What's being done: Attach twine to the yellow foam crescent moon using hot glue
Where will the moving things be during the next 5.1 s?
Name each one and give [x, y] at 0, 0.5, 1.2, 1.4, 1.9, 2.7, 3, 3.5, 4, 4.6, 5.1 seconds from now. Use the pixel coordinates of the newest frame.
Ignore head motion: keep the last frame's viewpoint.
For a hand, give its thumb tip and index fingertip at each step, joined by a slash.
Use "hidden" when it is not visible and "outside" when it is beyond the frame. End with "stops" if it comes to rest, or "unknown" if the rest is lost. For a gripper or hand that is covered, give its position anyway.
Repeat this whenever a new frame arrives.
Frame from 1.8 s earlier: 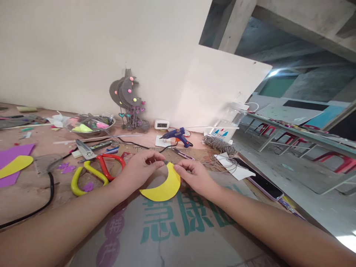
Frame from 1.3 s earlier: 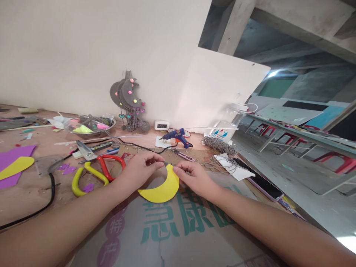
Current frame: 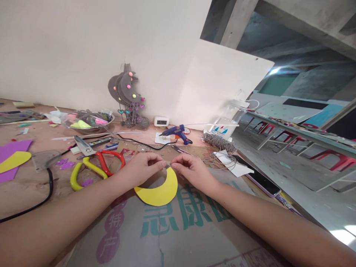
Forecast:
yellow foam crescent moon: [164, 194] [168, 196] [164, 188] [163, 187] [163, 185] [166, 188] [166, 188] [166, 189] [166, 187] [164, 191] [164, 191]
left hand: [166, 162]/[164, 168] [167, 164]/[165, 170] [163, 158]/[162, 164] [162, 158]/[163, 162] [163, 159]/[165, 157] [163, 160]/[165, 159] [164, 160]/[166, 157] [164, 160]/[165, 161] [163, 159]/[167, 157] [166, 161]/[164, 164] [166, 161]/[164, 165]
right hand: [173, 164]/[172, 167] [173, 163]/[173, 166] [176, 160]/[178, 169] [173, 164]/[176, 173] [174, 163]/[176, 172] [173, 163]/[178, 172] [174, 163]/[178, 172] [173, 163]/[178, 173] [174, 163]/[178, 172] [173, 166]/[174, 174] [173, 166]/[175, 174]

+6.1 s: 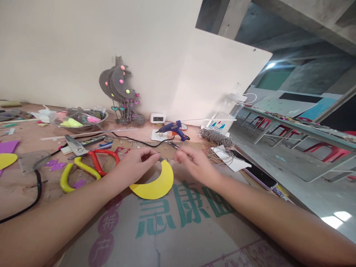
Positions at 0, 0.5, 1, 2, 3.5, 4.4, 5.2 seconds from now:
small metal thread snips: [175, 145] [177, 146] [181, 145] [170, 161] [170, 161] [169, 163] [172, 157]
right hand: [178, 150]/[178, 159] [182, 150]/[176, 144] [185, 146]/[177, 139] [175, 164]/[169, 157] [174, 164]/[169, 158] [174, 166]/[169, 159] [176, 160]/[171, 152]

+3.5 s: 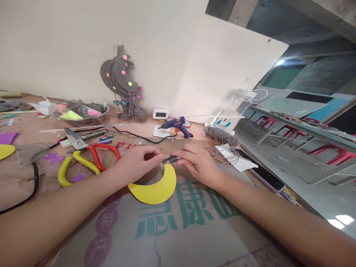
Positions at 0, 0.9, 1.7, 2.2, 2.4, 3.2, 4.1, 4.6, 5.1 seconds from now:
yellow foam crescent moon: [161, 193] [160, 194] [161, 190] [158, 191] [158, 191] [158, 191] [163, 191] [173, 186] [166, 185]
small metal thread snips: [173, 159] [172, 160] [176, 154] [173, 156] [172, 154] [171, 156] [178, 150] [186, 166] [187, 164]
left hand: [164, 156]/[160, 165] [165, 157]/[159, 166] [164, 155]/[164, 159] [165, 156]/[163, 160] [161, 151]/[159, 156] [163, 154]/[161, 158] [159, 162]/[161, 163] [164, 155]/[160, 157] [162, 153]/[160, 157]
right hand: [177, 162]/[172, 155] [177, 164]/[172, 157] [179, 158]/[174, 149] [175, 162]/[171, 150] [177, 159]/[173, 149] [175, 162]/[172, 150] [181, 153]/[176, 146] [177, 173]/[180, 161] [175, 167]/[178, 171]

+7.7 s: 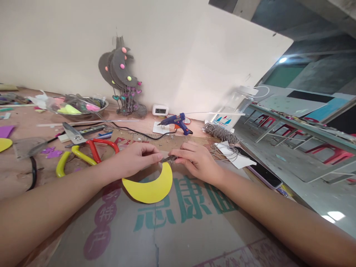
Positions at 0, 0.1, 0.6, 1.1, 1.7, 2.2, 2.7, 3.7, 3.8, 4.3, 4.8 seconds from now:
yellow foam crescent moon: [157, 191] [157, 191] [158, 191] [158, 191] [157, 190] [164, 188] [163, 190] [172, 194] [176, 191] [169, 181] [162, 178]
small metal thread snips: [171, 158] [171, 158] [171, 158] [171, 157] [171, 158] [173, 152] [171, 154] [177, 149] [182, 154] [187, 160] [182, 166]
left hand: [164, 156]/[159, 165] [164, 156]/[159, 165] [164, 155]/[159, 165] [164, 155]/[158, 164] [164, 156]/[158, 165] [164, 157]/[166, 158] [162, 153]/[160, 157] [165, 163]/[163, 165] [164, 159]/[163, 163] [160, 145]/[159, 155] [161, 149]/[160, 156]
right hand: [177, 160]/[170, 154] [177, 160]/[170, 154] [178, 160]/[171, 152] [179, 159]/[171, 153] [178, 159]/[171, 154] [179, 156]/[172, 146] [176, 159]/[170, 148] [179, 154]/[175, 146] [178, 159]/[178, 152] [174, 163]/[180, 168] [176, 170]/[179, 174]

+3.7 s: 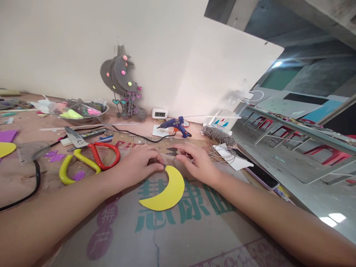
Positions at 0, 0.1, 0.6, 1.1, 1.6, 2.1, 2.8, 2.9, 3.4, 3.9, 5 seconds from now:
yellow foam crescent moon: [171, 195] [176, 192] [168, 183] [162, 180] [160, 191] [159, 192] [159, 193] [159, 193] [160, 192] stops
small metal thread snips: [176, 151] [181, 156] [185, 162] [181, 169] [176, 154] [173, 159] [171, 161] [172, 161] [172, 159] [171, 161] [174, 158]
left hand: [164, 165]/[163, 168] [163, 162]/[162, 165] [159, 148]/[159, 158] [160, 151]/[159, 158] [162, 158]/[158, 166] stops
right hand: [178, 157]/[174, 149] [178, 161]/[177, 155] [174, 165]/[179, 170] [175, 172]/[178, 176] [181, 157]/[174, 150] [179, 160]/[173, 155] [178, 162]/[172, 157] [178, 162]/[172, 158] [179, 161]/[173, 155] [177, 163]/[171, 157] [180, 159]/[174, 155]

